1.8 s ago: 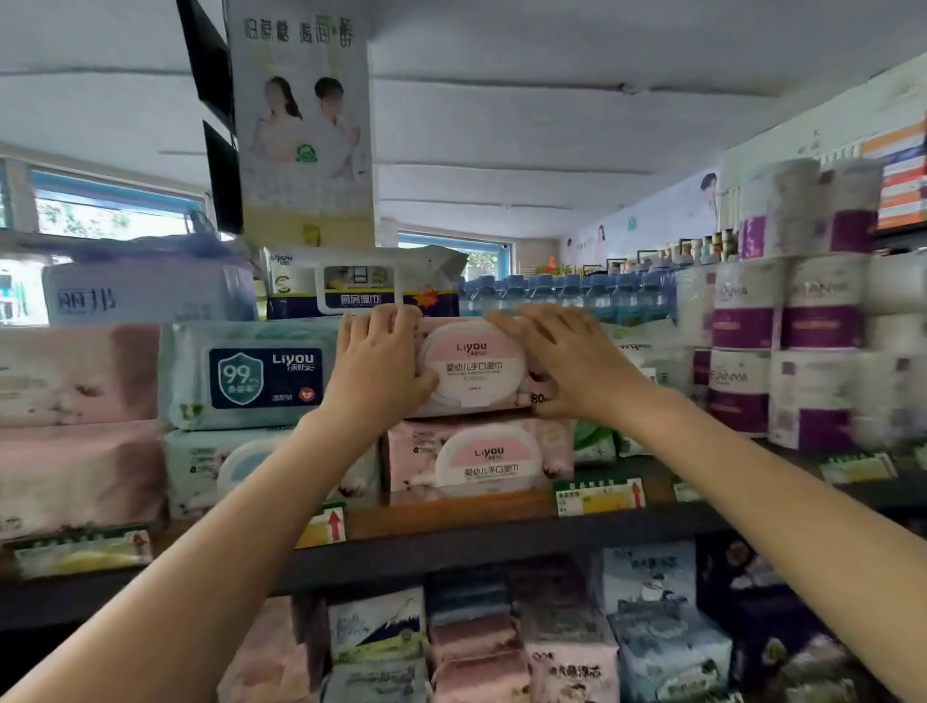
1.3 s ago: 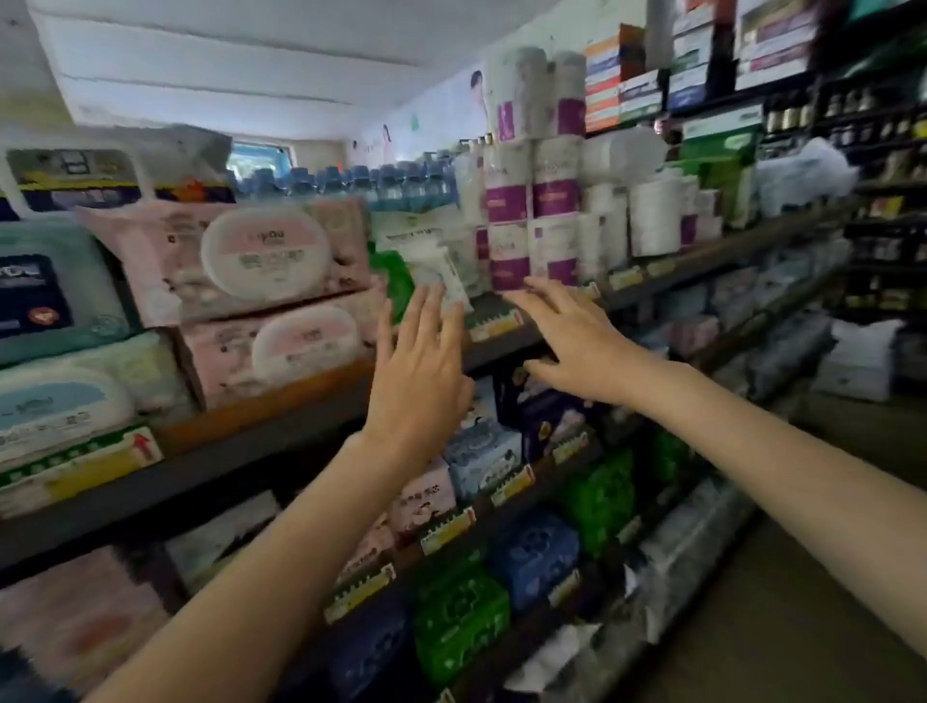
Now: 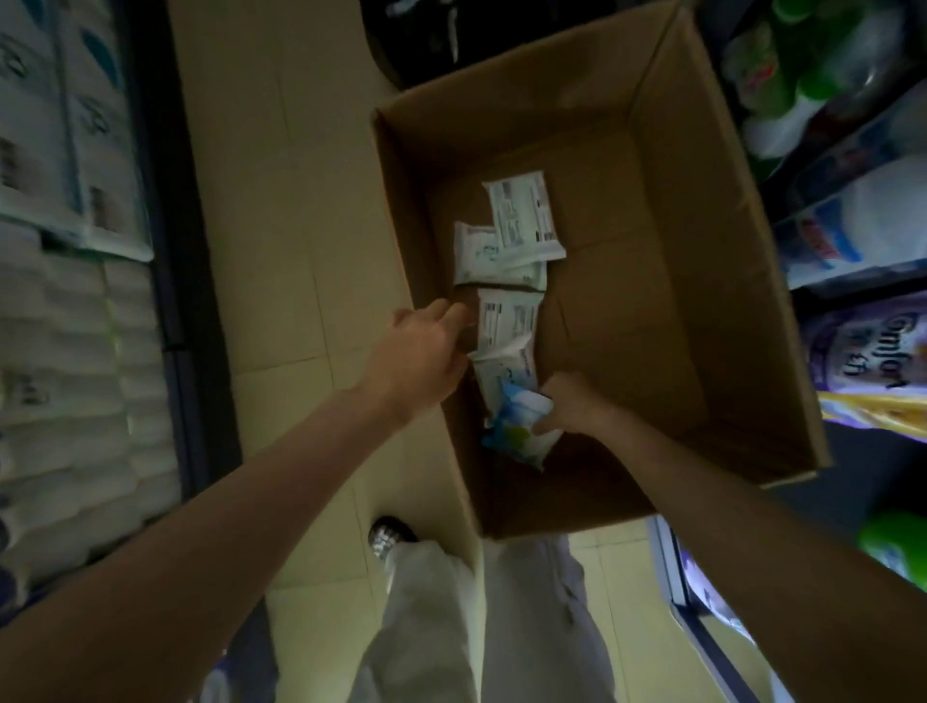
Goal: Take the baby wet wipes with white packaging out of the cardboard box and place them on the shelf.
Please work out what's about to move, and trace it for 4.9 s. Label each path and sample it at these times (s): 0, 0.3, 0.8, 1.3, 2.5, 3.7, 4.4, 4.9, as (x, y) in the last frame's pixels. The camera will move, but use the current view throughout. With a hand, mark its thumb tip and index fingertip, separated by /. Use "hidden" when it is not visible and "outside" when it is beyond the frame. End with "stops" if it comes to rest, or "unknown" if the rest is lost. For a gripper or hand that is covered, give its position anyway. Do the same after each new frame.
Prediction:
blue and white small wipes packs: (521, 425) (513, 387) (406, 225) hidden hidden hidden hidden hidden
left hand: (462, 344)/(475, 307) (455, 333)/(466, 299) (404, 310)/(393, 218) unknown
right hand: (531, 430)/(539, 409) (512, 379)/(514, 351) (409, 192)/(450, 175) unknown

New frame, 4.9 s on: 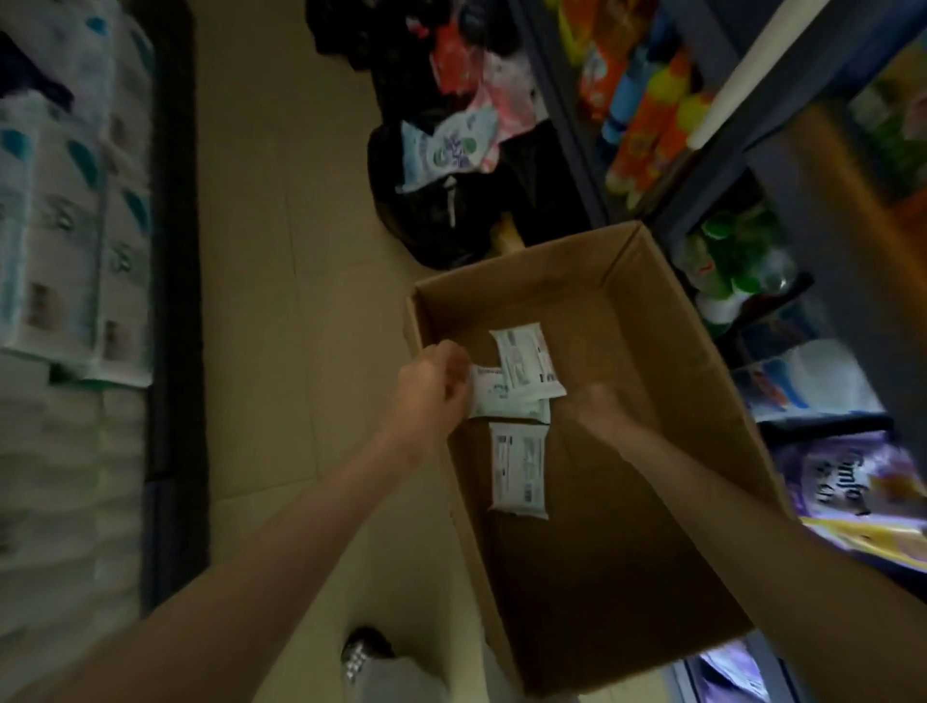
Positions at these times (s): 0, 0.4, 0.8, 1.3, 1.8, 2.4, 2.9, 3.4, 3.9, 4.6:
white baby wipes pack: (527, 361) (520, 346) (496, 312) (445, 337) (444, 381) (459, 409) (443, 434) (335, 405) hidden hidden
white baby wipes pack: (507, 394) (507, 394) (507, 394) (505, 418) (523, 420) (475, 386) (477, 412) (333, 378) hidden hidden
white baby wipes pack: (519, 468) (519, 468) (519, 468) (519, 468) (519, 468) (519, 468) (524, 514) (393, 256) hidden hidden
left hand: (462, 377)/(470, 358) (471, 366)/(473, 347) (495, 310)/(490, 299) (443, 324)/(439, 314) (442, 365)/(442, 362) (483, 391)/(476, 367) (482, 418)/(464, 388) (334, 374)/(332, 355) unknown
right hand: (558, 402)/(559, 409) (502, 374)/(537, 342) (542, 331)/(526, 339) (528, 421)/(523, 384) (511, 427)/(526, 420) (480, 388)/(468, 379) (520, 516)/(525, 447) (411, 279)/(433, 260) unknown

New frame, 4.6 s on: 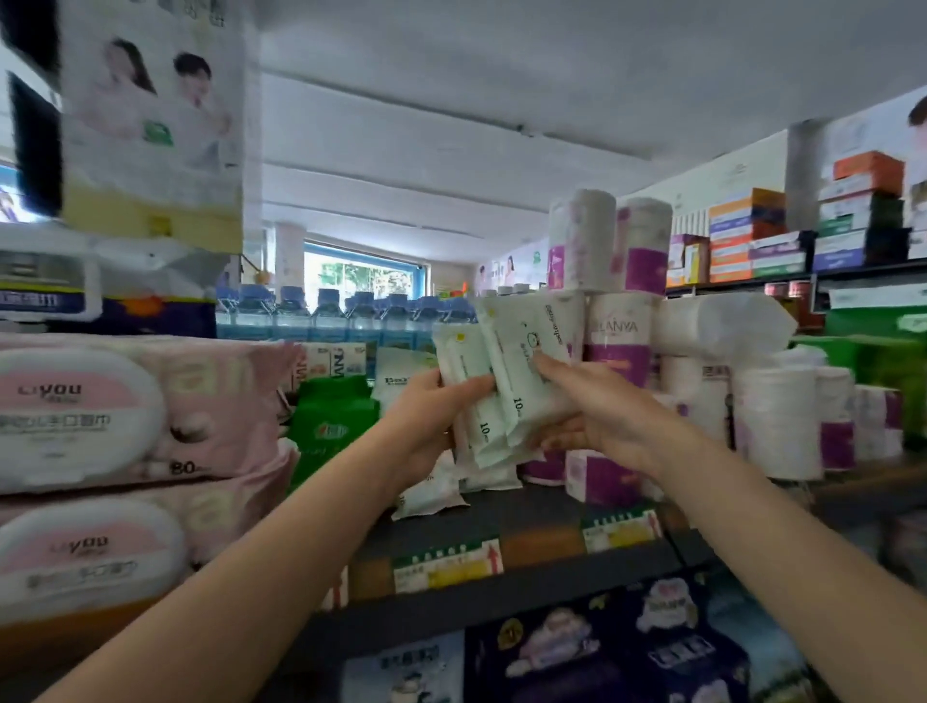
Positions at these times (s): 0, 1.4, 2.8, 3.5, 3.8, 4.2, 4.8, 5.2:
white baby wipes pack: (466, 399) (425, 459) (430, 455) (434, 458) (439, 455) (431, 461) stops
white baby wipes pack: (530, 362) (513, 450) (502, 453) (508, 448) (509, 444) (500, 436) stops
green wipes pack: (333, 428) (333, 428) (333, 428) (333, 428) (333, 428) (348, 447) (337, 432) (340, 445)
left hand: (493, 380)/(493, 369) (420, 507)/(432, 408) (428, 436)/(418, 411) (422, 420)/(428, 395) (423, 416)/(425, 379) (341, 453)/(332, 452) (327, 459)/(317, 452) (335, 435)/(325, 387)
right hand: (522, 360)/(515, 384) (468, 409)/(468, 379) (464, 413)/(467, 393) (487, 475)/(465, 394) (472, 466)/(463, 380) (341, 469)/(340, 396) (330, 460)/(299, 372) (347, 426)/(338, 382)

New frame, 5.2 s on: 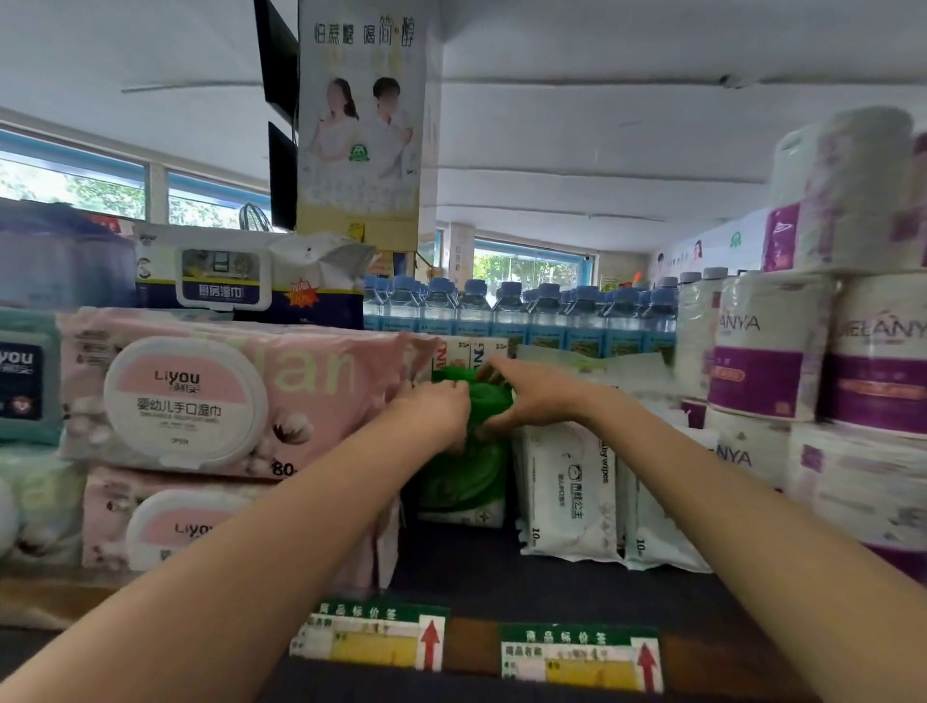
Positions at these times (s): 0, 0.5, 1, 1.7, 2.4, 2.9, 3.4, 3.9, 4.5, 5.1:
pink wet wipes pack: (225, 399) (225, 399) (225, 399) (225, 399) (225, 399) (225, 399) (225, 399) (225, 399) (183, 397) (175, 404)
white baby wipes pack: (666, 507) (666, 507) (666, 507) (706, 533) (699, 511) (677, 505) (665, 491) stops
left hand: (462, 442)/(458, 387) (476, 430)/(452, 351) (448, 404)/(449, 343) (565, 458)/(549, 414) (576, 476)/(586, 382) (603, 531)/(622, 400) (567, 382)/(581, 301) (113, 352)/(101, 279) (133, 464)/(111, 431) (85, 456)/(107, 404)
right hand: (474, 435)/(470, 382) (479, 418)/(466, 380) (482, 419)/(470, 357) (590, 476)/(578, 403) (625, 488)/(601, 371) (655, 538)/(626, 402) (564, 424)/(579, 346) (374, 369)/(383, 293) (262, 473)/(363, 329) (281, 453)/(382, 320)

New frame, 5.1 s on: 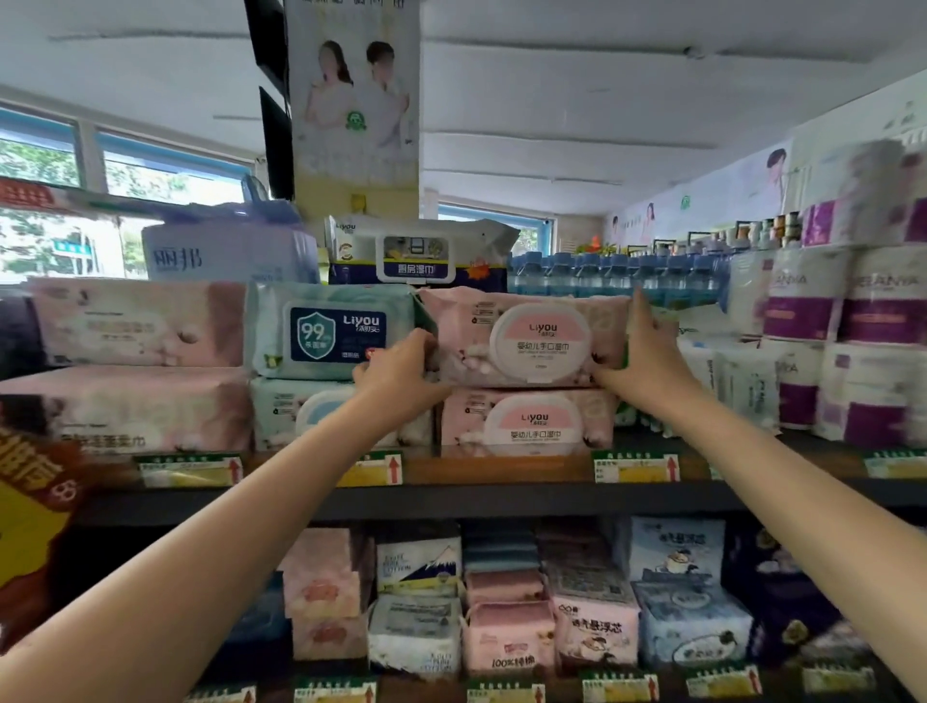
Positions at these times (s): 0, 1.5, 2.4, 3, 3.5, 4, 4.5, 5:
white and navy kitchen wipes pack: (417, 254) (417, 254) (417, 254) (419, 256) (409, 255) (402, 253) (394, 247) (394, 247)
left hand: (450, 379)/(433, 348) (284, 380)/(265, 290) (446, 343)/(456, 266) (337, 259)/(363, 212) (310, 254)/(347, 211) (350, 245)/(370, 232) (433, 299)/(419, 293) (421, 285)/(429, 283)
right hand: (576, 367)/(626, 284) (361, 337)/(379, 278) (457, 359)/(458, 283) (489, 252)/(468, 210) (481, 259)/(469, 232) (459, 228)/(443, 198) (439, 291)/(449, 279) (603, 325)/(592, 292)

